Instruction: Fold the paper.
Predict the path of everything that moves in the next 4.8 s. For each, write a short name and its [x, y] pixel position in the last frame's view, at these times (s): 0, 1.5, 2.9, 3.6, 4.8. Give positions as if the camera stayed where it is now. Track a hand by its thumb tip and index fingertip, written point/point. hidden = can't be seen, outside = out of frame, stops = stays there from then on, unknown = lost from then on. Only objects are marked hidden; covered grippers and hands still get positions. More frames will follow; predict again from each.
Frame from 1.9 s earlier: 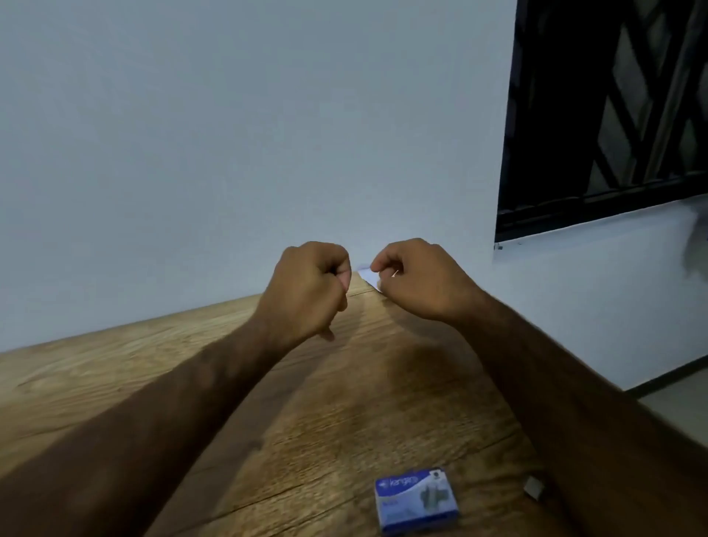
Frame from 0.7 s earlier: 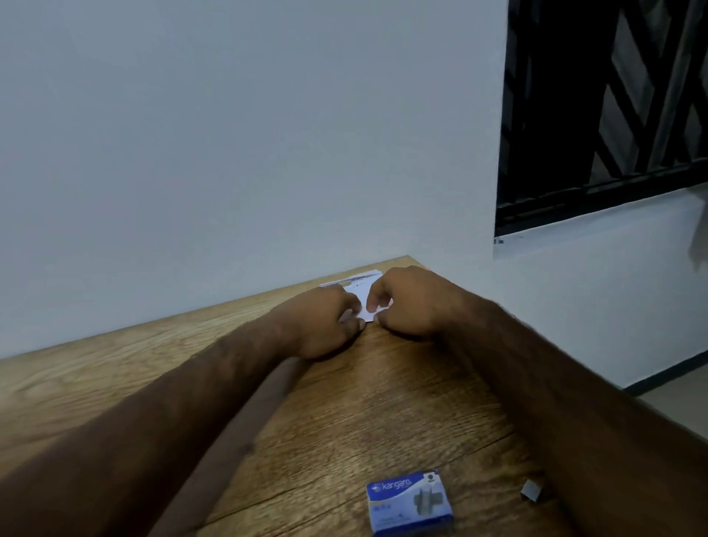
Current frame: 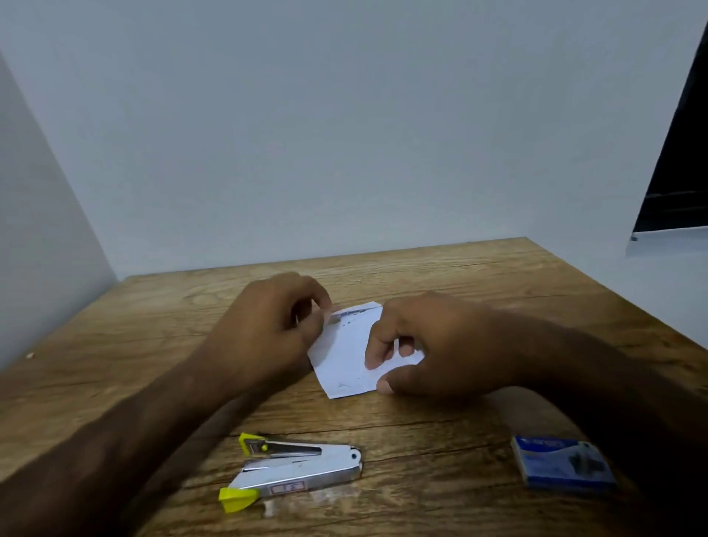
white sheet of paper: [356, 350] [352, 352] [355, 331] stops
left hand: [320, 312]/[329, 311] [306, 313]/[319, 312] [345, 351]/[347, 347] [325, 339]/[327, 355] [329, 360]/[331, 350]
right hand: [375, 378]/[363, 358] [372, 384]/[363, 362] [374, 364]/[362, 350] [384, 341]/[370, 331] [379, 341]/[386, 338]

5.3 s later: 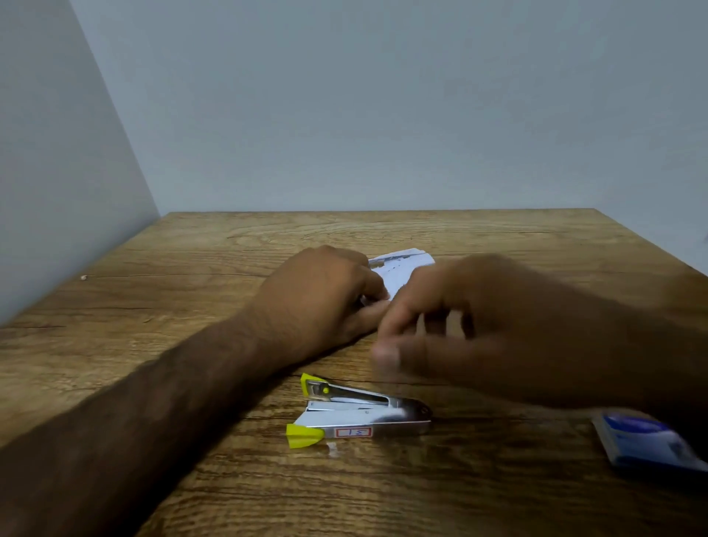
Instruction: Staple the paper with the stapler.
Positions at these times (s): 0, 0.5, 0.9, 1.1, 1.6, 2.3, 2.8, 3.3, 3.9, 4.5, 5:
white sheet of paper: [398, 272] [404, 273] [403, 246] [427, 248] [416, 236] [428, 245] [425, 220] [420, 182] [417, 174] [405, 179] [386, 184]
silver stapler with yellow tips: [356, 413] [370, 371] [433, 290] [428, 292] [429, 295] [429, 287] [436, 286] [436, 287] [442, 296] [424, 287] [425, 310]
left hand: [395, 305]/[386, 308] [379, 302]/[381, 297] [368, 261]/[359, 263] [377, 253]/[360, 263] [370, 245]/[357, 255] [373, 247]/[368, 257] [384, 250]/[376, 258] [407, 223]/[411, 244] [427, 249]/[440, 270] [396, 233]/[415, 244] [380, 229]/[388, 228]
right hand: [365, 361]/[376, 357] [362, 388]/[363, 368] [431, 286]/[410, 297] [422, 279]/[398, 292] [421, 282]/[401, 298] [424, 269]/[395, 285] [427, 239]/[396, 278] [429, 250]/[400, 258] [419, 259]/[401, 253] [418, 249]/[389, 267] [397, 280]/[374, 278]

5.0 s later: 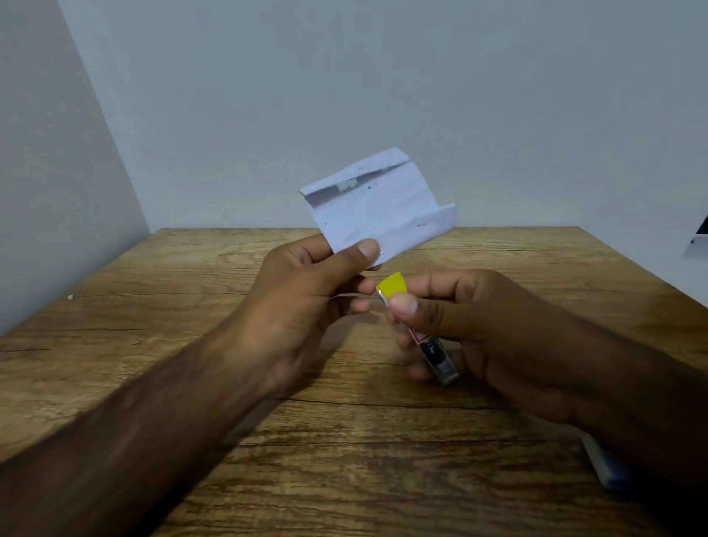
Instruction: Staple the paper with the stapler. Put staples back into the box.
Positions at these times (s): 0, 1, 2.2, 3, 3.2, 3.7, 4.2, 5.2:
white sheet of paper: [378, 208] [400, 250] [511, 249] [573, 241] [575, 235] [574, 236] [581, 244] [581, 244]
silver stapler with yellow tips: [417, 330] [386, 395] [400, 383] stops
left hand: [373, 252]/[380, 250] [389, 276]/[371, 253] [511, 264]/[492, 234] [580, 271]/[543, 269] [571, 257]/[551, 262] [573, 262]/[551, 234] [562, 316]/[537, 278] [651, 513]/[596, 427]
right hand: [391, 305]/[367, 301] [357, 446]/[363, 374] [546, 266]/[520, 241] [586, 266]/[567, 250] [576, 251]/[568, 260] [577, 259]/[568, 247] [607, 277]/[570, 259] [695, 516]/[650, 426]

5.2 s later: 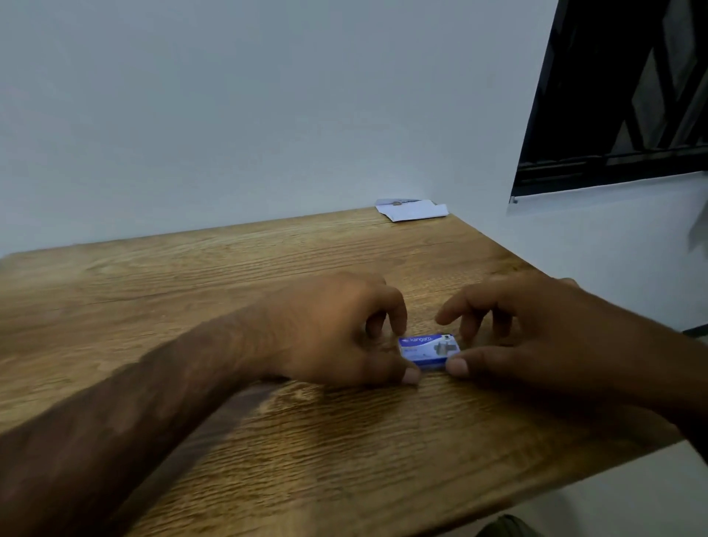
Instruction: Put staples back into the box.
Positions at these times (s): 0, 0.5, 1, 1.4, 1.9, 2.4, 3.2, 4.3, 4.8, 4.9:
blue staple box: [429, 351] [425, 343] [424, 343] [432, 342] [433, 341] [438, 346] [424, 339] [423, 347] [415, 347] [414, 346]
small strip of staples: [526, 355] [526, 355] [526, 355] [526, 355] [526, 355] [530, 359] [393, 343] hidden hidden hidden
left hand: [423, 374]/[405, 334] [419, 360]/[403, 334] [423, 365]/[417, 322] [414, 366]/[406, 335] [412, 369]/[405, 337] [408, 365]/[412, 339] [406, 371]/[385, 334] [405, 362]/[395, 339] [398, 366]/[385, 342] [399, 365]/[385, 344]
right hand: [436, 364]/[427, 321] [422, 358]/[416, 326] [421, 360]/[416, 329] [426, 355]/[420, 318] [543, 353]/[522, 320] [539, 367]/[524, 342] [395, 347]/[383, 342] [426, 368]/[411, 339] [409, 368]/[399, 338] [404, 368]/[399, 341]

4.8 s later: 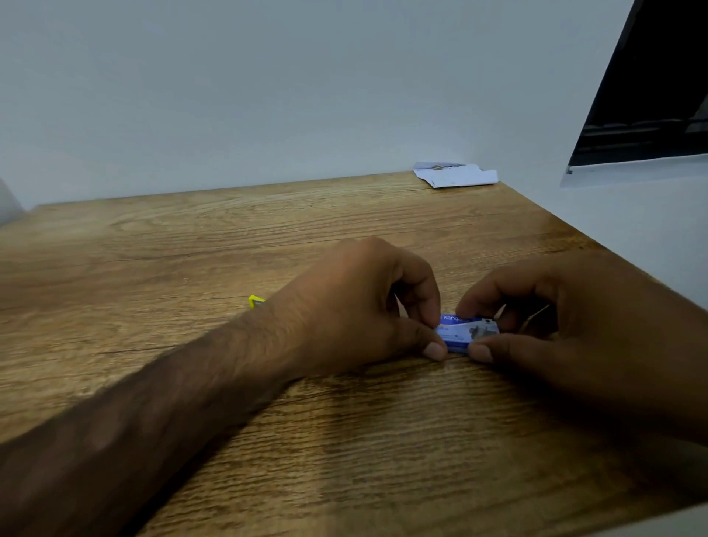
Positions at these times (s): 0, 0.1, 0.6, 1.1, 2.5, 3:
silver stapler with yellow tips: [257, 301] [257, 301] [257, 301] [257, 301] [251, 302] [233, 205]
blue staple box: [466, 333] [464, 333] [464, 331] [449, 331] [277, 284] [241, 196]
left hand: [444, 354]/[429, 326] [445, 353]/[430, 327] [449, 349]/[434, 327] [287, 265]/[282, 249] [261, 307]/[260, 279] [234, 208]/[230, 196]
right hand: [459, 358]/[450, 323] [453, 358]/[449, 326] [466, 362]/[460, 330] [453, 373]/[433, 303] [303, 303]/[278, 278] [259, 207]/[242, 193]

